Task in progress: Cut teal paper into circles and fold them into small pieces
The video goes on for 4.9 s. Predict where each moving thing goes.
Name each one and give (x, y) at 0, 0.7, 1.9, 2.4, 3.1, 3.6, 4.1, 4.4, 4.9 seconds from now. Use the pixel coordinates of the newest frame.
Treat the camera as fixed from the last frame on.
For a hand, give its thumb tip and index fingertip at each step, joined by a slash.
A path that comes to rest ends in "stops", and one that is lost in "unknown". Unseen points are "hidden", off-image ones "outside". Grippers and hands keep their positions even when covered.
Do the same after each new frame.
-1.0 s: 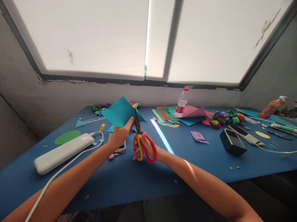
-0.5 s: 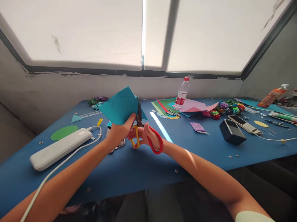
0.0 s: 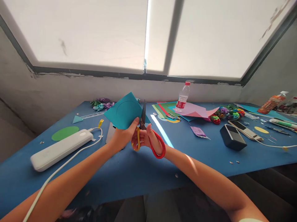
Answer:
left hand: (139, 118)/(136, 125) (141, 120)/(136, 129) (141, 120)/(137, 127) (141, 120)/(135, 130) stops
right hand: (151, 122)/(132, 140) (151, 124)/(136, 143) (149, 125)/(136, 143) (150, 126)/(136, 143) (150, 127)/(137, 142) (151, 127)/(137, 141) (153, 127)/(139, 142) stops

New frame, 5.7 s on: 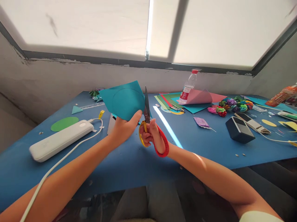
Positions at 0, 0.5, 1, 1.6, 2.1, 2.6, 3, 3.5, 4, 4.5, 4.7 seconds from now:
left hand: (142, 110)/(135, 122) (138, 108)/(136, 116) (140, 109)/(136, 120) (142, 111)/(138, 123) (142, 112)/(138, 120) (143, 112)/(136, 122) (142, 112)/(135, 122) (141, 111)/(133, 124) (139, 108)/(133, 123) (140, 111)/(136, 118) (142, 112)/(138, 120)
right hand: (154, 118)/(144, 133) (154, 121)/(133, 133) (158, 118)/(134, 135) (159, 117)/(137, 136) (157, 117)/(137, 135) (156, 118)/(139, 136) (154, 118)/(141, 135) (149, 120)/(142, 135) (149, 122)/(140, 138) (154, 121)/(133, 135) (156, 120)/(133, 135)

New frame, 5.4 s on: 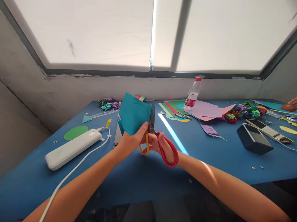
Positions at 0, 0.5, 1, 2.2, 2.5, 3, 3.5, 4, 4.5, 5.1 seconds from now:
left hand: (148, 122)/(147, 127) (150, 123)/(147, 133) (151, 123)/(147, 129) (151, 124)/(144, 131) (151, 123)/(143, 134) (153, 124)/(142, 136) (148, 122)/(138, 134) (145, 116)/(138, 129) (146, 118)/(140, 132) (147, 121)/(144, 130)
right hand: (162, 131)/(136, 143) (166, 129)/(143, 147) (167, 129)/(145, 146) (164, 128)/(147, 143) (162, 127)/(147, 143) (160, 128)/(148, 143) (157, 129)/(149, 141) (162, 132)/(143, 145) (164, 129)/(141, 146) (162, 128)/(144, 145)

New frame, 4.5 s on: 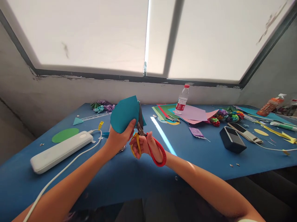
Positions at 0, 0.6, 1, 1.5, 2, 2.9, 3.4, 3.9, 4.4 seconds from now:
teal paper sheet: (125, 113) (128, 118) (128, 118) (130, 118) (124, 115) (128, 119) stops
left hand: (137, 120)/(131, 134) (138, 124)/(135, 132) (139, 124)/(137, 129) (140, 125)/(136, 135) (137, 121)/(130, 132) (139, 124)/(137, 131) (140, 125)/(136, 131) (140, 125)/(135, 133) (141, 124)/(134, 137)
right hand: (153, 131)/(132, 147) (151, 130)/(135, 146) (151, 131)/(136, 148) (152, 131)/(136, 148) (150, 131)/(136, 147) (153, 132)/(131, 146) (154, 131)/(135, 145) (155, 133)/(138, 147) (155, 133)/(139, 147)

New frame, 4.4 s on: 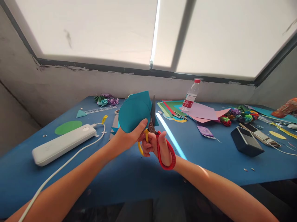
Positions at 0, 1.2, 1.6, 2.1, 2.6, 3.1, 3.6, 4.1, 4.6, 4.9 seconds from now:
teal paper sheet: (135, 112) (132, 109) (130, 109) (131, 110) (129, 111) (118, 111) (124, 114) (129, 119) (131, 118) (132, 119)
red and yellow scissors: (152, 129) (152, 130) (151, 130) (150, 129) (147, 132) (142, 135) (146, 132) (149, 131) stops
left hand: (149, 120)/(140, 134) (147, 118)/(133, 134) (144, 119)/(130, 133) (137, 112)/(130, 122) (145, 121)/(141, 128) (134, 112)/(132, 124) (138, 118)/(136, 129) (144, 122)/(141, 136) stops
right hand: (165, 130)/(145, 145) (163, 130)/(147, 144) (159, 130)/(146, 144) (155, 130)/(145, 143) (151, 131)/(142, 146) (152, 140)/(136, 157) (160, 136)/(131, 146) (165, 132)/(135, 149) (165, 129)/(141, 149) (164, 128)/(143, 150)

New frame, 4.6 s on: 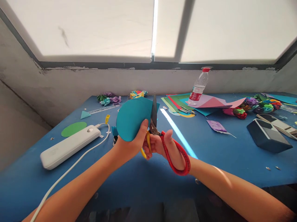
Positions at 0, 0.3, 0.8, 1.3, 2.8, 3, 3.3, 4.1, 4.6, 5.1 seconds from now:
teal paper sheet: (134, 118) (134, 118) (134, 118) (135, 118) (134, 117) (133, 116) (133, 116) (131, 106) (127, 113) (129, 116)
left hand: (149, 120)/(146, 135) (149, 121)/(146, 134) (149, 122)/(147, 134) (150, 122)/(145, 134) (150, 122)/(141, 135) (150, 121)/(140, 137) (149, 122)/(140, 137) (142, 115)/(135, 131) (142, 114)/(138, 126) (145, 120)/(143, 131)
right hand: (172, 128)/(146, 151) (172, 128)/(149, 153) (172, 128)/(149, 150) (171, 128)/(151, 148) (168, 127)/(150, 147) (169, 126)/(149, 146) (168, 126)/(149, 146) (169, 126)/(152, 146) (165, 137)/(138, 150) (169, 131)/(137, 150)

